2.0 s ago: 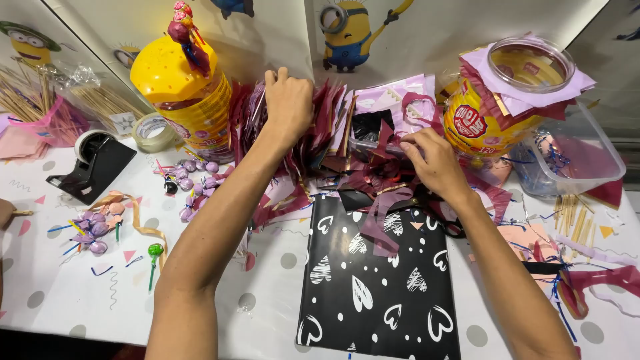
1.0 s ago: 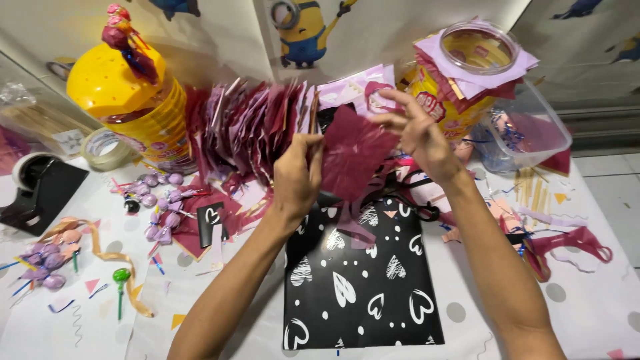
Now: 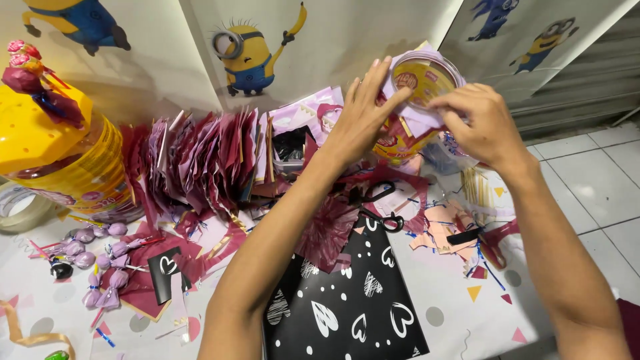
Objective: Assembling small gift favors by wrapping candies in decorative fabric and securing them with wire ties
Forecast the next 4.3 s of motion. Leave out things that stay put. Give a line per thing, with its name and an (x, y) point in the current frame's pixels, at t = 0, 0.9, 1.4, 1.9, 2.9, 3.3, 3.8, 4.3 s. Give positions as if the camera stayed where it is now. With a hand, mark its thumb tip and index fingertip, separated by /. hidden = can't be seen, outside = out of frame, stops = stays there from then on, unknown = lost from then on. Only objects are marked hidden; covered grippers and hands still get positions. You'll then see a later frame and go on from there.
maroon wrapping square: (326, 232) (326, 232) (326, 232) (326, 232) (320, 204) (308, 194) (284, 193) (285, 200)
open candy jar with yellow label: (410, 110) (439, 140) (423, 114) (399, 109) stops
green-stick lollipop: hidden hidden (416, 117) (431, 137) (367, 185) (315, 202) (317, 207) hidden
bunch of assorted lollipops: hidden hidden (429, 109) (428, 122) (373, 202) stops
left hand: (390, 124)/(411, 88) (403, 172)/(428, 178) (383, 136)/(418, 124) (378, 128)/(400, 87) (296, 200)/(287, 204) (284, 207)/(280, 209) (285, 204)/(272, 191) (280, 202)/(259, 185)
right hand: (445, 110)/(428, 109) (426, 136)/(419, 137) (423, 113)/(419, 106) (442, 127)/(430, 119) (377, 191)/(376, 187) (331, 212)/(322, 215) (330, 213)/(323, 216) (331, 203)/(329, 194)

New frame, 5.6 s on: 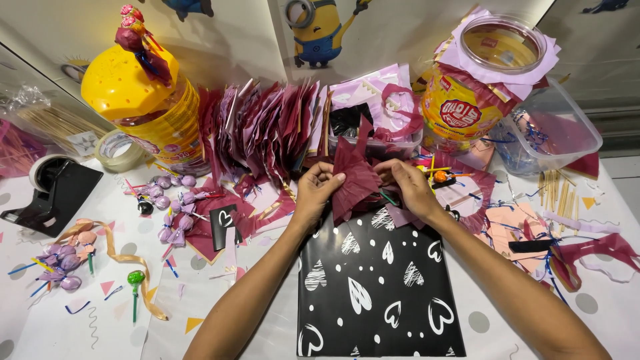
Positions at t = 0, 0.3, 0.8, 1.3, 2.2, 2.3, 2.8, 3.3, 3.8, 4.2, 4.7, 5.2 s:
maroon wrapping square: (355, 180) (356, 179) (358, 179) (364, 187) (363, 188) (365, 189) (357, 182) (359, 176) (370, 187) stops
left hand: (344, 177)/(340, 172) (349, 178)/(342, 170) (347, 177)/(344, 171) (349, 184)/(352, 174) (357, 190)/(353, 162) (358, 189)/(355, 164) (347, 178)/(340, 163) (345, 175)/(344, 160) (361, 186)/(365, 176) (358, 183)/(356, 177) (359, 183)/(348, 175) (353, 178)/(353, 171)
right hand: (393, 164)/(374, 169) (372, 183)/(373, 181) (374, 181)/(374, 174) (383, 178)/(380, 170) (385, 181)/(378, 177) (385, 181)/(379, 177) (383, 179)/(374, 178) (387, 177)/(378, 175) (375, 177)/(374, 178) (373, 178)/(373, 179) (378, 175)/(376, 176) (377, 175)/(376, 177)

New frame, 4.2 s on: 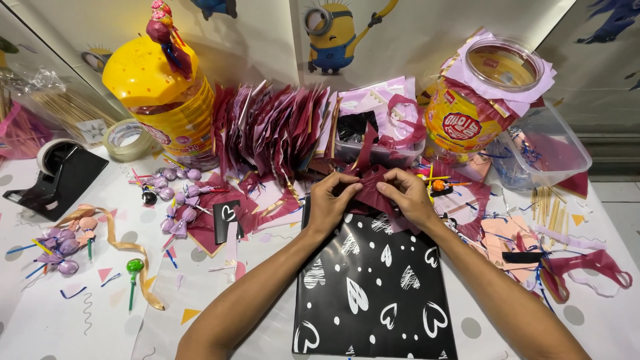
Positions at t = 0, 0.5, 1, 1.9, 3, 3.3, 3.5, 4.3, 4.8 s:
maroon wrapping square: (372, 190) (373, 189) (372, 189) (371, 186) (355, 180) (364, 178) (366, 181) stops
left hand: (362, 185)/(361, 180) (362, 185)/(352, 178) (357, 180)/(357, 174) (368, 190)/(365, 175) (351, 179)/(349, 166) (365, 188)/(359, 179) (360, 188)/(347, 157) (354, 178)/(341, 176) (357, 180)/(345, 179)
right hand: (376, 182)/(377, 183) (381, 179)/(379, 181) (380, 180)/(379, 181) (378, 187)/(380, 174) (355, 218)/(378, 181) (380, 185)/(383, 183) (381, 184)/(386, 180) (385, 176)/(385, 173) (388, 176)/(389, 166)

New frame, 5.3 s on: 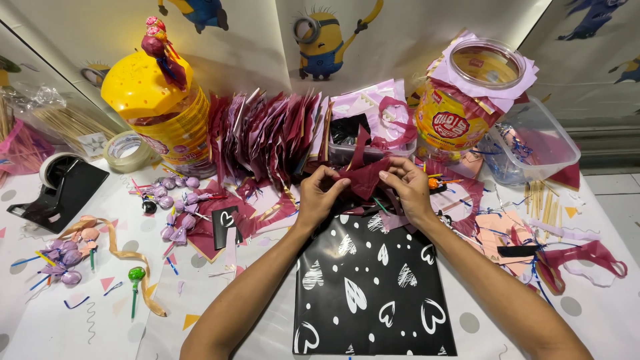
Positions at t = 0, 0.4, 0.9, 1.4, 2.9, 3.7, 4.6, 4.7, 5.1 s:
right hand: (380, 173)/(383, 159) (378, 174)/(383, 154) (366, 189)/(374, 171) (371, 185)/(372, 184) (381, 174)/(383, 170) (375, 179)/(379, 178) (386, 169)/(388, 163) (383, 177)/(391, 162) (367, 190)/(368, 186)

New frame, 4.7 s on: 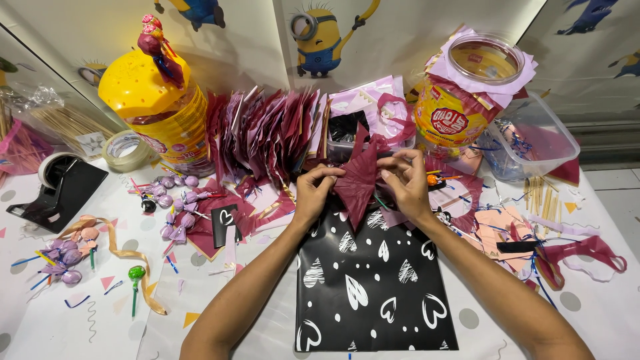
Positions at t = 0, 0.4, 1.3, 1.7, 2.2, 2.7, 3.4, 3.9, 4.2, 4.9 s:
maroon wrapping square: (357, 182) (357, 175) (364, 174) (364, 171) (365, 173) (369, 173) stops
left hand: (335, 177)/(345, 171) (337, 177)/(345, 169) (341, 181)/(351, 174) (339, 182)/(350, 177) (342, 181)/(354, 176) (349, 183)/(356, 179) (354, 183)/(352, 183) (354, 182)/(350, 183) (355, 184)/(352, 186) (353, 179)/(349, 180)
right hand: (382, 174)/(390, 157) (366, 187)/(367, 182) (376, 170)/(375, 165) (379, 171)/(391, 163) (378, 169)/(382, 166) (383, 166)/(392, 154) (387, 162)/(392, 161) (384, 163)/(383, 154) (387, 160)/(391, 153) (392, 163)/(418, 150)

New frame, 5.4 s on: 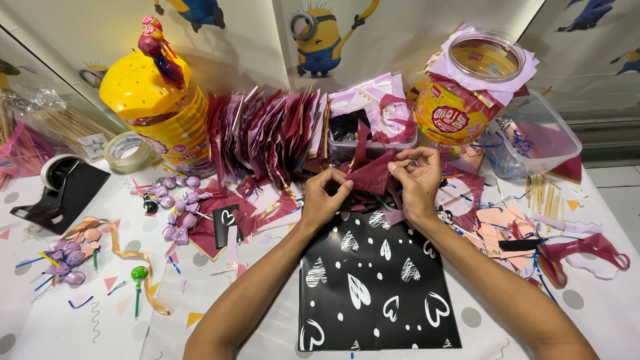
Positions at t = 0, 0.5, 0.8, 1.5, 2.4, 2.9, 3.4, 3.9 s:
maroon wrapping square: (371, 176) (370, 181) (365, 186) (359, 182) (358, 188) (364, 181) (371, 175) (366, 182)
left hand: (352, 181)/(347, 185) (358, 183)/(358, 163) (369, 189)/(367, 190) (361, 177)/(358, 186) (355, 172)/(354, 175) (354, 174)/(352, 170) (358, 177)/(357, 178) (364, 183)/(361, 176)
right hand: (391, 163)/(413, 152) (384, 167)/(407, 150) (376, 173)/(394, 155) (369, 185)/(376, 180) (358, 190)/(362, 183) (371, 175)/(371, 171) (381, 168)/(381, 163) (367, 183)/(366, 177)

